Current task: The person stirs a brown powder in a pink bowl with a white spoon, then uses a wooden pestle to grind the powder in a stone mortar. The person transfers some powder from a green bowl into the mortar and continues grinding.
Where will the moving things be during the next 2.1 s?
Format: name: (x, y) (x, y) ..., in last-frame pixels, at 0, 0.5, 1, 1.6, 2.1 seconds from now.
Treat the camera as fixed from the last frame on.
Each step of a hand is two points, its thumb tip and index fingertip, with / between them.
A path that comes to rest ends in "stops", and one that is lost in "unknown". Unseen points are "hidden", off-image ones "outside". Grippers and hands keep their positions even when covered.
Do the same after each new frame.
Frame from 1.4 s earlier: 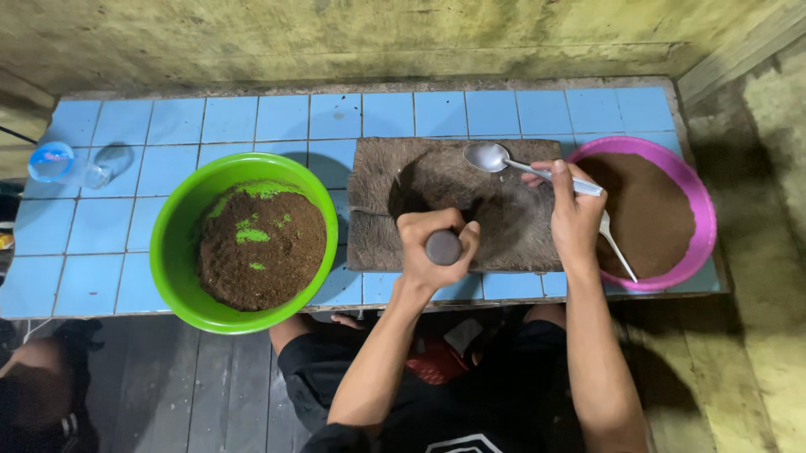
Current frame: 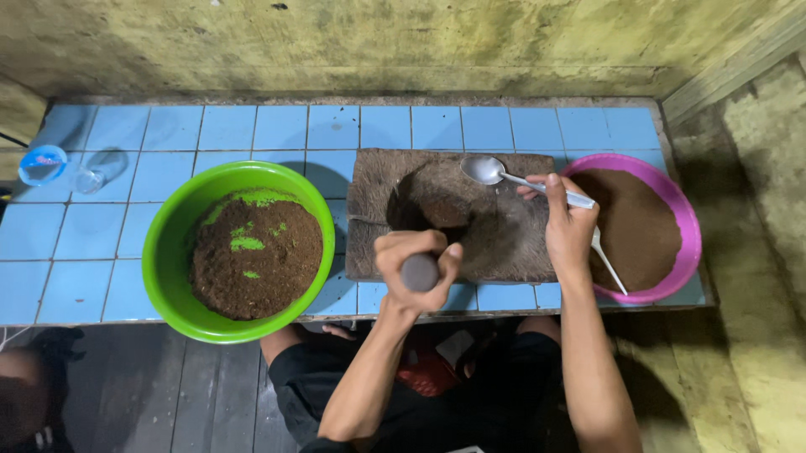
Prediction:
dark wooden pestle: (421, 271) (417, 271) (431, 271) (417, 265) (448, 248)
left hand: (454, 244)/(439, 272) (450, 243)/(441, 271) (462, 243)/(448, 271) (450, 236)/(438, 262) (476, 235)/(458, 251)

